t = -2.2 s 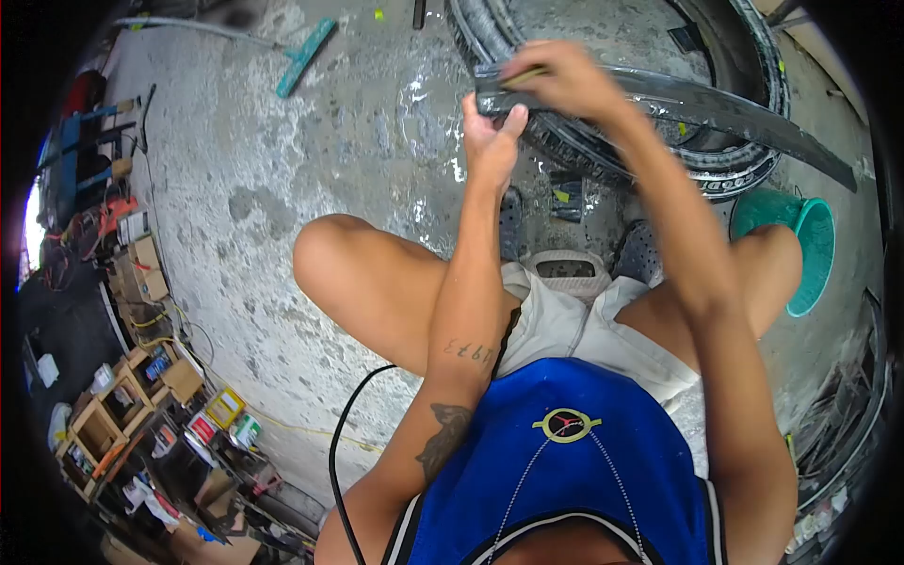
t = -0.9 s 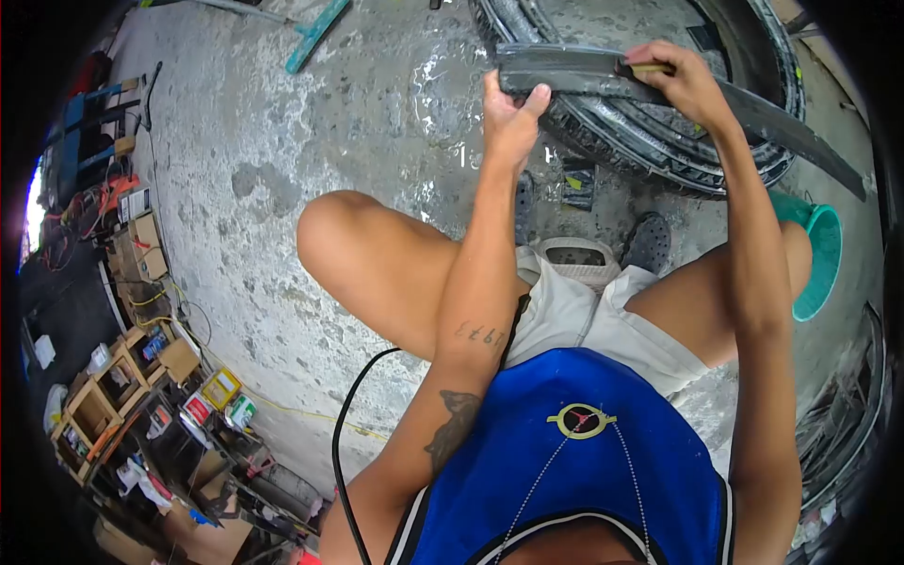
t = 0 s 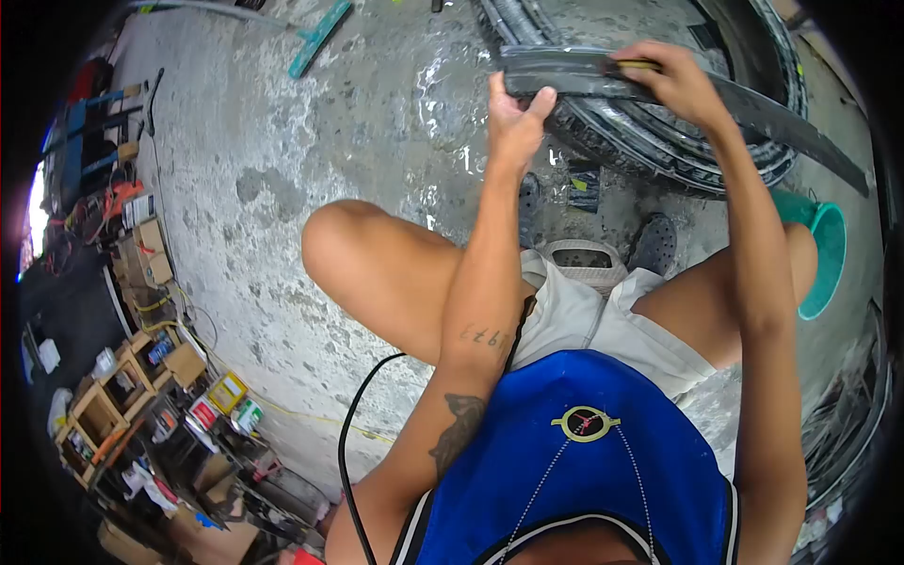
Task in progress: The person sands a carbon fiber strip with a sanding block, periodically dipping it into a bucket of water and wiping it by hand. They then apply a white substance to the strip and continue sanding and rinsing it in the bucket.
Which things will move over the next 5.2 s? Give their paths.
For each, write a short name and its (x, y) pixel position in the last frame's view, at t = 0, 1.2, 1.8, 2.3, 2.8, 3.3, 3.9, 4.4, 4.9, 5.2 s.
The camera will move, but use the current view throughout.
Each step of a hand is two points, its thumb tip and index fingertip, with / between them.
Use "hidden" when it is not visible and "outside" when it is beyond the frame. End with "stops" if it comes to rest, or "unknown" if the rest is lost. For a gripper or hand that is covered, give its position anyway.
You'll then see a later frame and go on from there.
long carbon fiber strip: (699, 93) (697, 90) (711, 94) (711, 95) (706, 93) (722, 97) (754, 110) (775, 136) (780, 127) (749, 111)
red sanding block wrapped in dark sandpaper: (638, 65) (499, 59) (627, 63) (643, 68) (631, 62) (666, 72) (702, 93) (699, 91) stops
right hand: (625, 68)/(610, 52) (491, 61)/(484, 51) (619, 63)/(613, 52) (617, 62)/(609, 49) (610, 53)/(605, 44) (652, 63)/(650, 56) (703, 93)/(698, 79) (701, 111)/(695, 100) (694, 88)/(687, 73) (699, 98)/(691, 88)

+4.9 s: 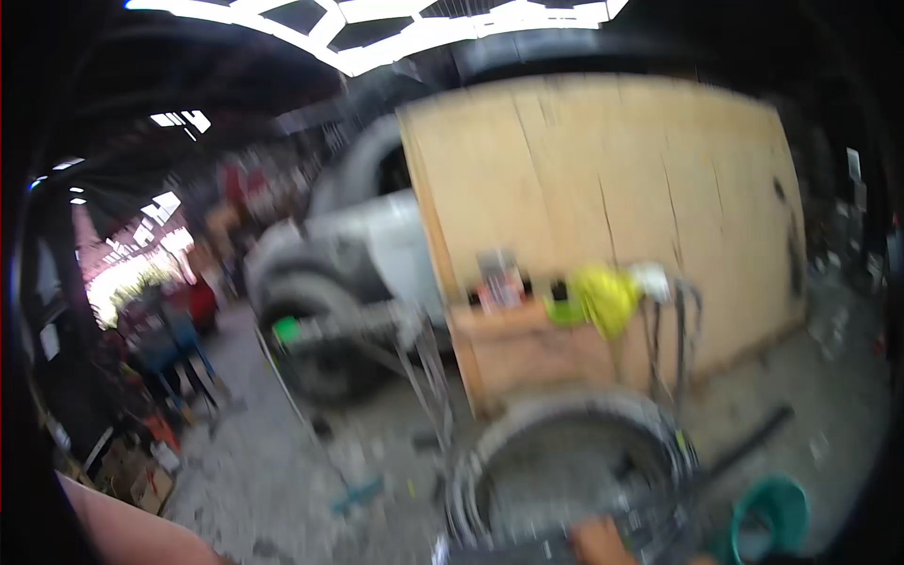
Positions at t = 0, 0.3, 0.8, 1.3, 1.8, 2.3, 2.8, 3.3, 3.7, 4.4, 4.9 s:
long carbon fiber strip: (653, 508) (627, 518) (663, 497) (689, 491) (623, 515) (655, 503) (684, 490) (635, 511) (627, 515) (627, 515) (647, 507)
red sanding block wrapped in dark sandpaper: (578, 533) (577, 533) (563, 546) outside (451, 537) (470, 542) (488, 546) (504, 550) (507, 547) (472, 549) (502, 542)
right hand: (575, 534)/(570, 527) (581, 537)/(575, 534) (574, 541)/(561, 526) (556, 560)/(556, 523) (588, 521)/(597, 494) unknown

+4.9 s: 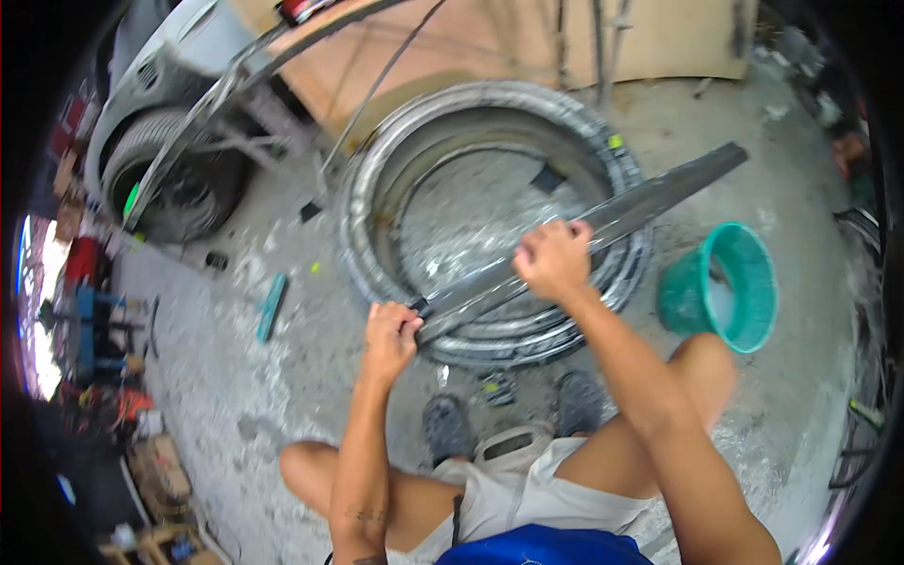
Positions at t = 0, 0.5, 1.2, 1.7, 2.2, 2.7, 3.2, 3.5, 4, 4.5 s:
long carbon fiber strip: (590, 233) (612, 225) (604, 226) (563, 243) (552, 250) (558, 249) (563, 245) (555, 247) (549, 253) (523, 268)
red sanding block wrapped in dark sandpaper: (414, 311) (441, 299) (370, 340) (408, 322) (443, 292) (336, 379) (315, 355) (443, 311) (368, 350) (318, 337)
left hand: (417, 318)/(409, 318) (436, 311)/(429, 309) (391, 333)/(384, 336) (414, 319)/(408, 319) (436, 307)/(430, 308) (339, 392)/(327, 345) (329, 363)/(317, 337) (431, 320)/(436, 300) (360, 351)/(365, 335) (312, 338)/(312, 324)
right hand: (521, 250)/(529, 243) (523, 249)/(532, 241) (523, 254)/(530, 244) (520, 246)/(527, 239) (521, 248)/(529, 239) (523, 246)/(530, 239) (525, 246)/(530, 238) (521, 248)/(526, 239) (521, 246)/(527, 236) (529, 294)/(493, 256)

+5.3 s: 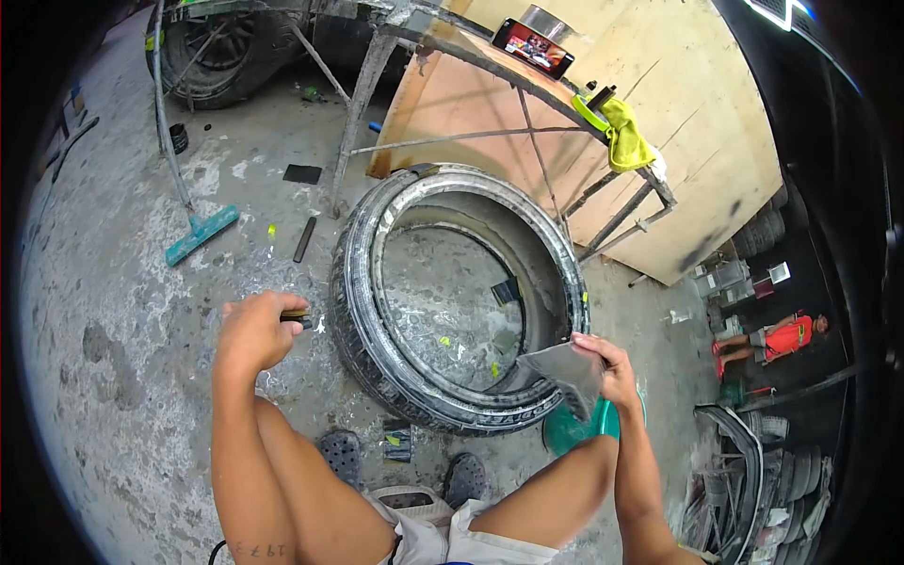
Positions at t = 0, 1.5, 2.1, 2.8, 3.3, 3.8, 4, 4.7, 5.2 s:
long carbon fiber strip: (568, 370) (518, 367) (502, 370) (538, 362) (552, 357) (566, 352) (531, 360) (526, 362) (619, 366)
red sanding block wrapped in dark sandpaper: (295, 318) (366, 394) (359, 380) (370, 414) (373, 418) (375, 422) (383, 428) (350, 373) (449, 431)
left hand: (296, 327)/(300, 304) (366, 388)/(371, 381) (359, 382)/(367, 371) (367, 408)/(374, 400) unknown
right hand: (595, 365)/(575, 339) (509, 381)/(492, 349) stops

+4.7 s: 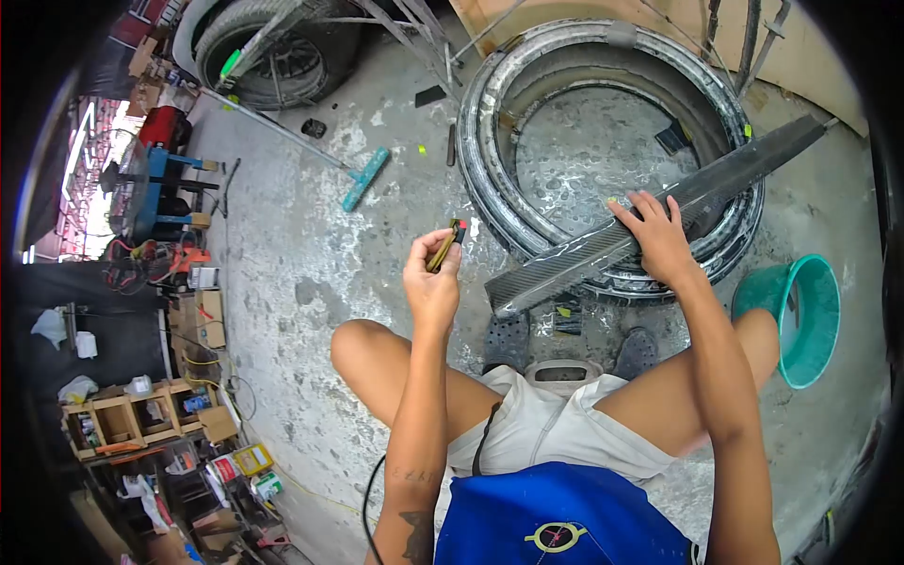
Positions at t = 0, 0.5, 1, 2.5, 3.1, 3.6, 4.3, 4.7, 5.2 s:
long carbon fiber strip: (667, 215) (722, 210) (722, 210) (641, 209) (700, 190) (717, 190) (672, 198) (661, 201) (669, 201)
red sanding block wrapped in dark sandpaper: (446, 247) (476, 289) (594, 241) (816, 249) hidden hidden hidden (687, 195) (701, 191)
left hand: (454, 245)/(448, 232) (455, 284)/(467, 249) (565, 282)/(530, 244) (492, 269)/(518, 278) stops
right hand: (649, 240)/(614, 199) (562, 275)/(542, 224) (595, 270)/(604, 257) (802, 249)/(809, 240) (655, 219)/(644, 206) (652, 211)/(648, 212) (656, 215)/(648, 209) (684, 201)/(676, 194) (695, 187)/(694, 186)

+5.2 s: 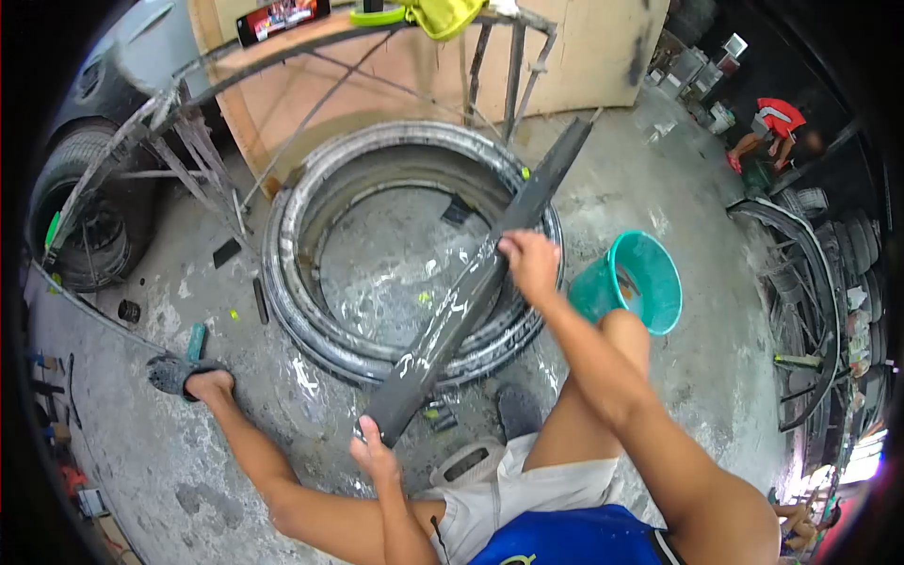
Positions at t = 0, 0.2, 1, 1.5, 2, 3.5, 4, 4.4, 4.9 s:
long carbon fiber strip: (484, 275) (485, 272) (478, 287) (462, 298) (460, 305) (442, 315) (480, 275) (481, 268) (483, 260)
left hand: (359, 413)/(375, 411) (359, 413)/(375, 411) (362, 414)/(379, 417) (359, 412)/(379, 417) (357, 412)/(381, 404) (325, 436)/(390, 400) (406, 434)/(404, 414) unknown
right hand: (499, 248)/(497, 248) (445, 346)/(438, 333) (463, 314)/(450, 304) (420, 387)/(406, 392) (410, 403)/(410, 407) (401, 411)/(391, 417) (428, 375)/(410, 373) unknown

